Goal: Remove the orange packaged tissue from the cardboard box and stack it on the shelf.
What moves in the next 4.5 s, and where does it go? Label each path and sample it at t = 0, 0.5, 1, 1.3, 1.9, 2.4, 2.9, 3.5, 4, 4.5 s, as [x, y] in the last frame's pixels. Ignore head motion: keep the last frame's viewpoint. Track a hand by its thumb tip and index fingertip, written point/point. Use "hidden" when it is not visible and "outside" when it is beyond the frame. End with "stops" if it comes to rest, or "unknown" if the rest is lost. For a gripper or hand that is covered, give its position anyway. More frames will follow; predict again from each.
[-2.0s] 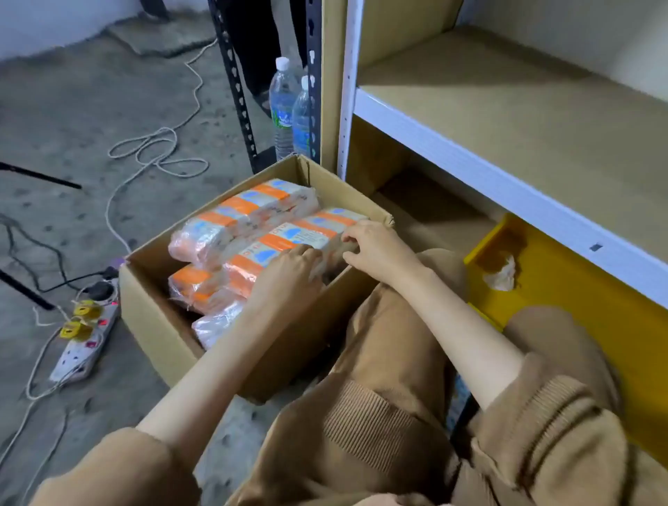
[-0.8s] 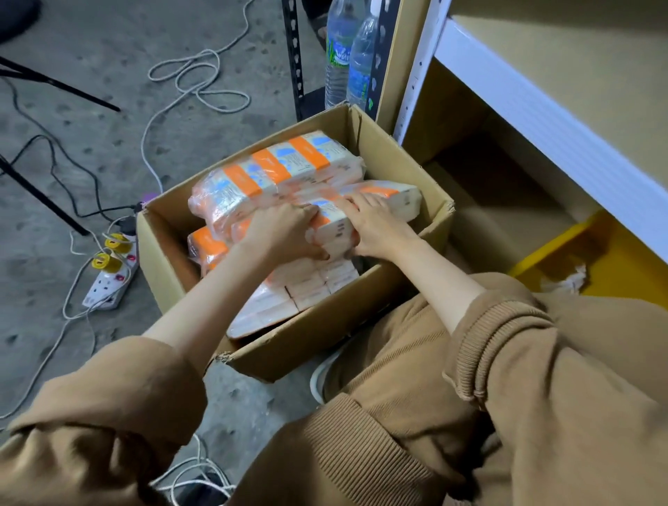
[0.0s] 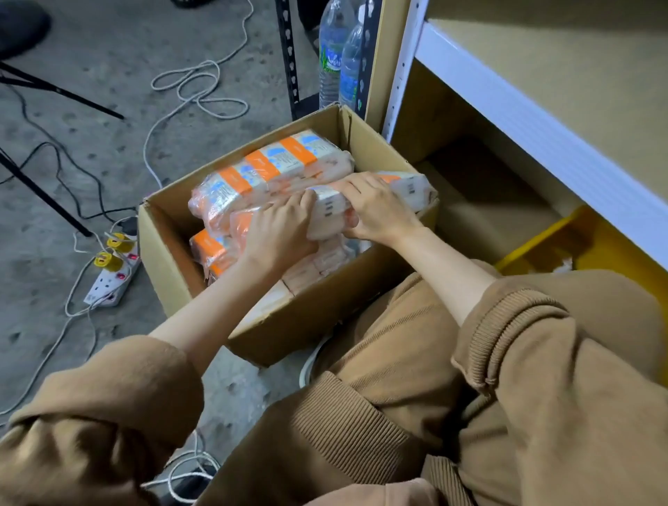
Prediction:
orange tissue pack: [330, 210] [374, 120] [611, 5] outside [645, 76] outside outside outside stops
left hand: [319, 235]/[308, 190] [337, 166]/[340, 87] [551, 41]/outside outside [601, 100]/outside [590, 44]/outside [568, 2]/outside outside [474, 84]/[475, 62] [295, 219]/[294, 193]
right hand: [342, 225]/[337, 185] [397, 137]/[401, 89] [660, 51]/outside outside [647, 106]/outside [621, 103]/[633, 80] [602, 87]/[602, 86] [609, 88]/[603, 88] [507, 104]/[499, 102] [338, 188]/[334, 172]

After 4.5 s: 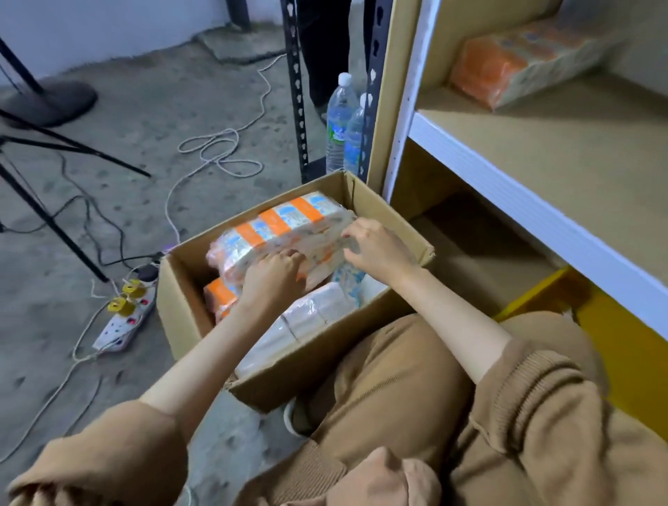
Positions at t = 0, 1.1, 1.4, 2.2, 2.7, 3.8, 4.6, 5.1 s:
orange tissue pack: [280, 232] [285, 232] [301, 224] [545, 102] [587, 142] [561, 3] [551, 12] [546, 17]
left hand: [304, 271]/[305, 247] [283, 258]/[263, 219] [296, 251]/[277, 208] [542, 146]/[547, 59] [595, 173]/[604, 96] outside unknown
right hand: [344, 244]/[341, 230] [294, 252]/[280, 215] [311, 247]/[298, 204] [569, 146]/[600, 57] [616, 171]/[650, 113] [591, 147]/[609, 146] [582, 150]/[602, 148] [551, 160]/[548, 157]

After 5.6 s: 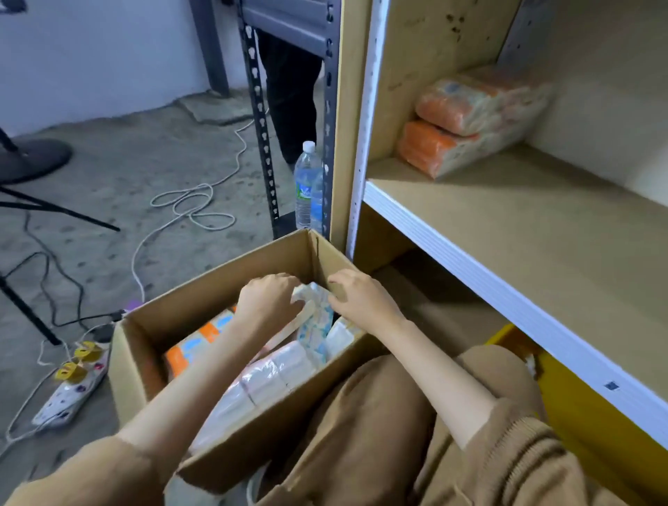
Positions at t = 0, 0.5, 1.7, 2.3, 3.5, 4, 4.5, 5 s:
orange tissue pack: [214, 336] [235, 319] [245, 280] [478, 198] [543, 163] [566, 135] [517, 44] [512, 54]
left hand: [303, 294]/[300, 282] [246, 353]/[226, 321] [230, 296]/[230, 267] [415, 241]/[414, 198] [518, 201]/[525, 157] [550, 136]/[551, 112] [506, 51]/[499, 33] [506, 87]/[500, 54]
right hand: [330, 292]/[327, 274] [280, 323]/[265, 304] [275, 290]/[268, 261] [493, 225]/[506, 176] [525, 228]/[546, 214] [515, 223]/[539, 209] [515, 221]/[539, 206] [513, 232]/[517, 248]

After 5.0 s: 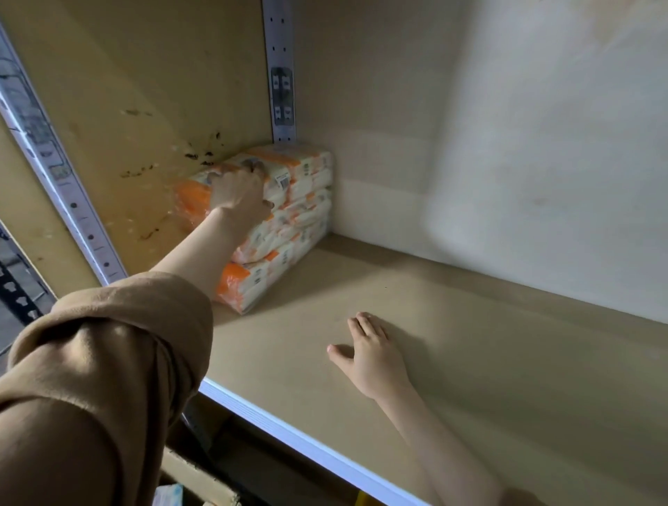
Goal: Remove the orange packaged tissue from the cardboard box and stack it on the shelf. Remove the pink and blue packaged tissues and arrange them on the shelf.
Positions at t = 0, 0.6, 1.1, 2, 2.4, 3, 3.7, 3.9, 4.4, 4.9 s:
blue tissue pack: [167, 496] [167, 496] [167, 496] [167, 496] outside outside outside outside [167, 484] outside
left hand: [274, 209]/[258, 179] [247, 213]/[230, 193] [130, 459]/[138, 417] outside outside outside outside outside outside outside
right hand: [330, 356]/[348, 359] [330, 349]/[338, 337] [180, 492]/[181, 458] outside outside outside outside outside outside outside

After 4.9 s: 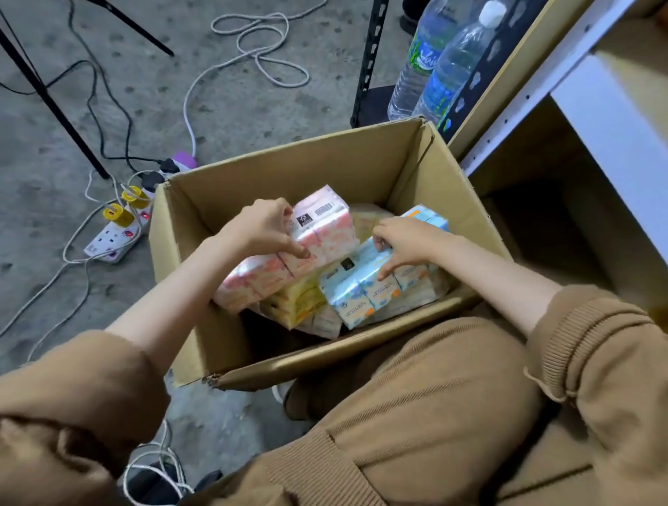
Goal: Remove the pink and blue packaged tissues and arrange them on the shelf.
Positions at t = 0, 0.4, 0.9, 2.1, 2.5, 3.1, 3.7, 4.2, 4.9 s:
pink tissue pack: [287, 250] [287, 256] [289, 257] [313, 202] [516, 210] outside outside outside outside
blue tissue pack: [384, 267] [379, 268] [380, 266] [543, 261] outside outside outside outside outside
left hand: [311, 254]/[292, 211] [319, 264]/[301, 230] [313, 264]/[305, 228] [353, 212]/[349, 172] unknown
right hand: [375, 281]/[378, 250] [380, 280]/[366, 239] [402, 282]/[378, 238] [535, 251]/[575, 255] unknown

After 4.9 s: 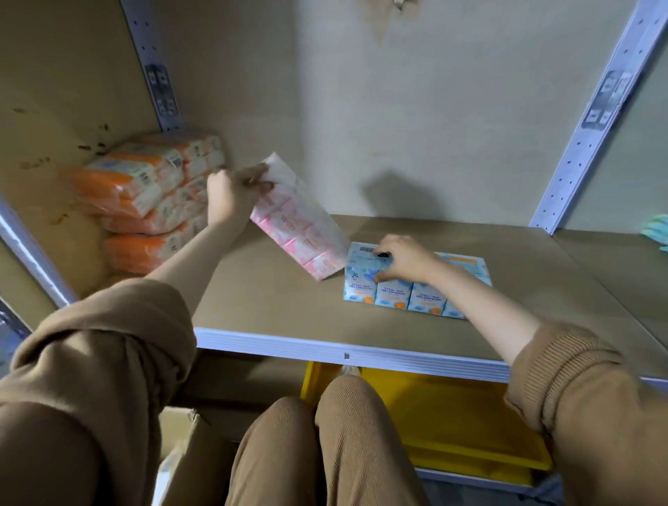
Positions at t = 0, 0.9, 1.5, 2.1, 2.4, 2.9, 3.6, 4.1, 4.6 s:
pink tissue pack: [297, 219] [257, 258] [255, 258] [255, 259] [254, 259] [263, 232] [266, 205] stops
blue tissue pack: [417, 281] [420, 273] [396, 226] [404, 269] [403, 268] [377, 238] [355, 209] stops
left hand: [266, 184]/[259, 165] [268, 264]/[273, 234] [265, 263]/[273, 234] [265, 265]/[273, 236] [254, 269]/[256, 242] [257, 241]/[262, 219] [261, 210]/[265, 194] [260, 210]/[266, 190] [255, 223]/[262, 211]
right hand: [371, 275]/[371, 250] [336, 281]/[325, 275] [404, 159]/[407, 149] [459, 256]/[451, 241] [401, 280]/[402, 254] [370, 244]/[374, 228] [351, 213]/[355, 200] [350, 212]/[352, 194] [328, 225]/[330, 214]

